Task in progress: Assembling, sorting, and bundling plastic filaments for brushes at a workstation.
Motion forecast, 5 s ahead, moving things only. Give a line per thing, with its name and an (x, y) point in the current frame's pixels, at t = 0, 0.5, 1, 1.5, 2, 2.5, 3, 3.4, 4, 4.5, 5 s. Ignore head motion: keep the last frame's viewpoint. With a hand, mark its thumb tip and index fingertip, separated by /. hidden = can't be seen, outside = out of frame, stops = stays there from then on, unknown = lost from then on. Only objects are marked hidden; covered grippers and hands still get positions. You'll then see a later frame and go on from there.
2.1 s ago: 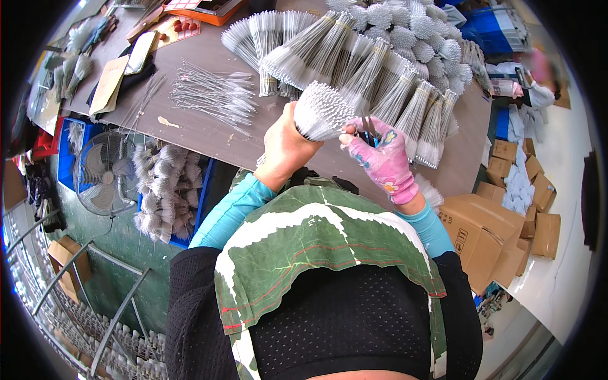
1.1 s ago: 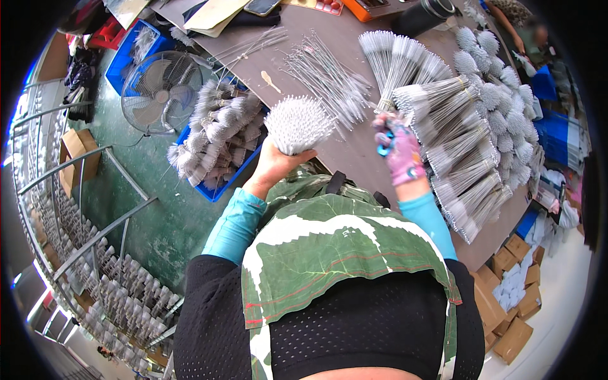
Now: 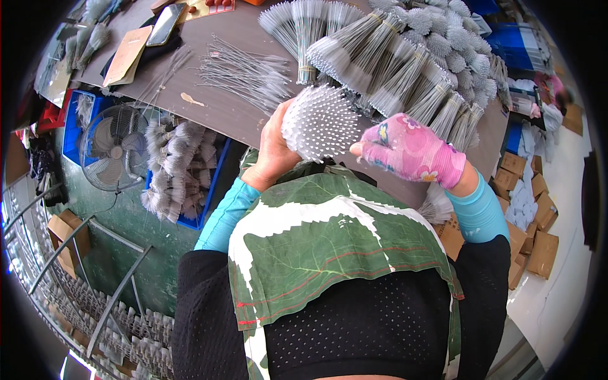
right hand: (359, 152)/(371, 155) (354, 150)/(371, 146) (360, 145)/(375, 150) (356, 154)/(374, 150) (359, 151)/(373, 151) (358, 149)/(363, 160) (359, 145)/(368, 160) (358, 151)/(367, 167) (357, 160)/(369, 162) (355, 154)/(365, 172) (357, 154)/(368, 159)

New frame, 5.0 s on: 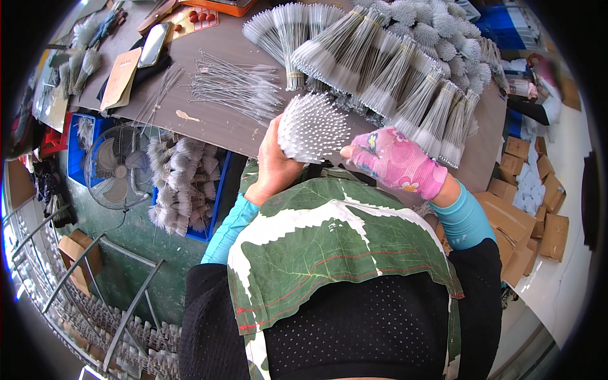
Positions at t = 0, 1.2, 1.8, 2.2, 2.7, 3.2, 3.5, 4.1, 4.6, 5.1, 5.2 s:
bundle of thin white-tipped wire brushes: (312, 128) (314, 137) (316, 139) (316, 124) (323, 118) (322, 120) (323, 128) (327, 136) stops
small blue-handled scissors: hidden hidden hidden (366, 156) (365, 150) (362, 149) (406, 135) hidden hidden hidden hidden
left hand: (310, 144)/(293, 112) (309, 150)/(292, 117) (308, 150)/(293, 118) (326, 154)/(304, 113) (327, 146)/(311, 112) (329, 148)/(311, 115) (329, 156)/(310, 123) (332, 166)/(314, 132) stops
right hand: (346, 155)/(361, 159) (349, 160)/(363, 169) (349, 163)/(364, 160) (359, 144)/(356, 160) (358, 127)/(353, 158) (355, 129)/(352, 159) (406, 103)/(391, 119) (356, 148)/(372, 151) (355, 153)/(374, 153) (356, 152)/(370, 158) (357, 152)/(369, 158)

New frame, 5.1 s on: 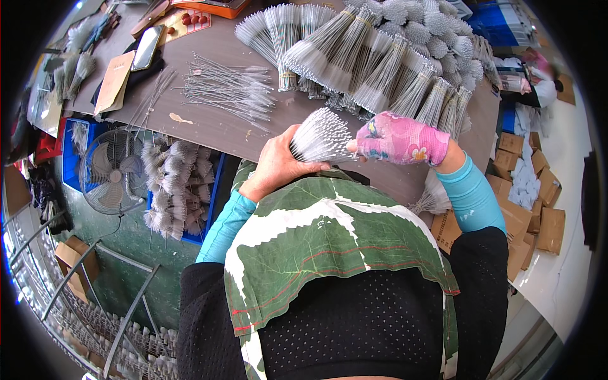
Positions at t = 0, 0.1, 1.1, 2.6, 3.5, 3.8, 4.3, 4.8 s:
right hand: (349, 150)/(363, 156) (350, 150)/(363, 156) (352, 158)/(369, 162) (336, 156)/(359, 147) (334, 156)/(358, 145) (333, 154)/(357, 144) (342, 156)/(360, 151) (342, 161)/(364, 154)

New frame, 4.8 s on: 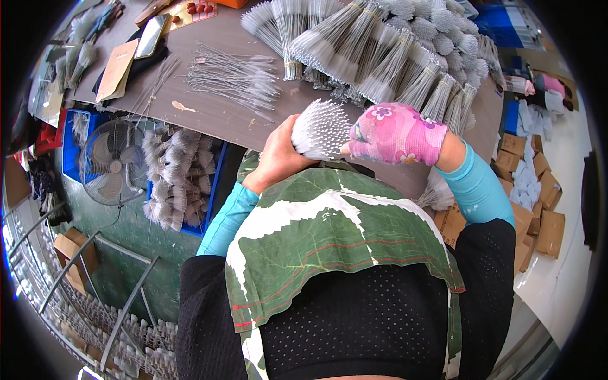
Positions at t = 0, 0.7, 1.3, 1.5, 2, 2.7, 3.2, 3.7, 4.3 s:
right hand: (347, 150)/(370, 144) (351, 145)/(370, 143) (347, 147)/(364, 143) (344, 146)/(362, 143) (343, 147)/(360, 149) (342, 142)/(353, 164) (341, 138)/(351, 163) (341, 140)/(348, 161) (340, 141)/(344, 163)

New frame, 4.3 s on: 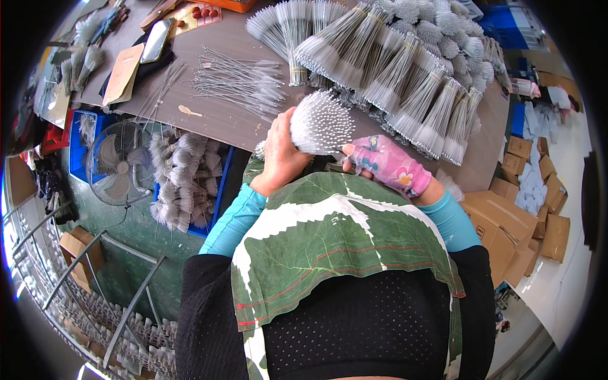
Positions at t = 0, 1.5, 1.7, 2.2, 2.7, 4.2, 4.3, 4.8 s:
bundle of thin white-tipped wire brushes: (320, 123) (321, 128) (321, 127) (324, 132) (323, 130) (331, 118) (333, 115) (348, 125)
small blue-handled scissors: (353, 161) (353, 165) (355, 166) (355, 170) (353, 166) (385, 122) (392, 117) hidden
left hand: (315, 141)/(297, 108) (311, 145)/(298, 111) (311, 145)/(297, 111) (315, 147)/(303, 113) (315, 146)/(300, 113) (338, 148)/(337, 123) (339, 146)/(337, 118) (345, 147)/(336, 102)
right hand: (345, 148)/(349, 170) (343, 151)/(346, 171) (346, 154)/(349, 174) (344, 161)/(349, 174) (342, 154)/(345, 172) (369, 123)/(370, 109) (374, 114)/(376, 100) (365, 123)/(367, 107)

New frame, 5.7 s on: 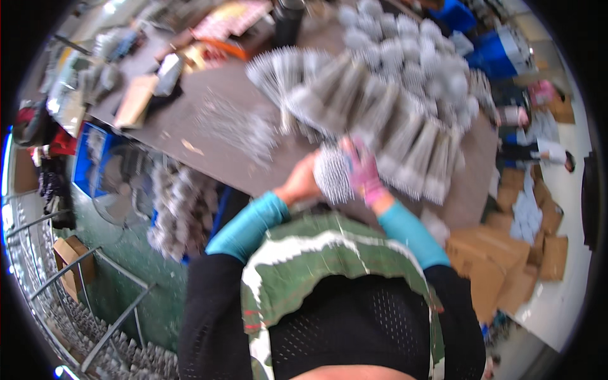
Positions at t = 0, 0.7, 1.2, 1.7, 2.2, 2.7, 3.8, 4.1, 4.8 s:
bundle of thin white-tipped wire brushes: (334, 174) (338, 180) (336, 177) (339, 174) (342, 177) (345, 178) (347, 179) stops
small blue-handled scissors: hidden (376, 160) (371, 193) hidden hidden hidden hidden hidden hidden
left hand: (338, 183)/(335, 153) (333, 183)/(335, 168) (328, 181)/(330, 166) (330, 181)/(332, 168) (336, 184)/(335, 164) stops
right hand: (346, 144)/(343, 141) (379, 151)/(368, 153) (369, 182)/(362, 190) (351, 191)/(354, 194) (347, 187)/(360, 188) (350, 187)/(364, 194) (352, 189)/(370, 187) (355, 192)/(370, 191) (357, 197)/(363, 210)

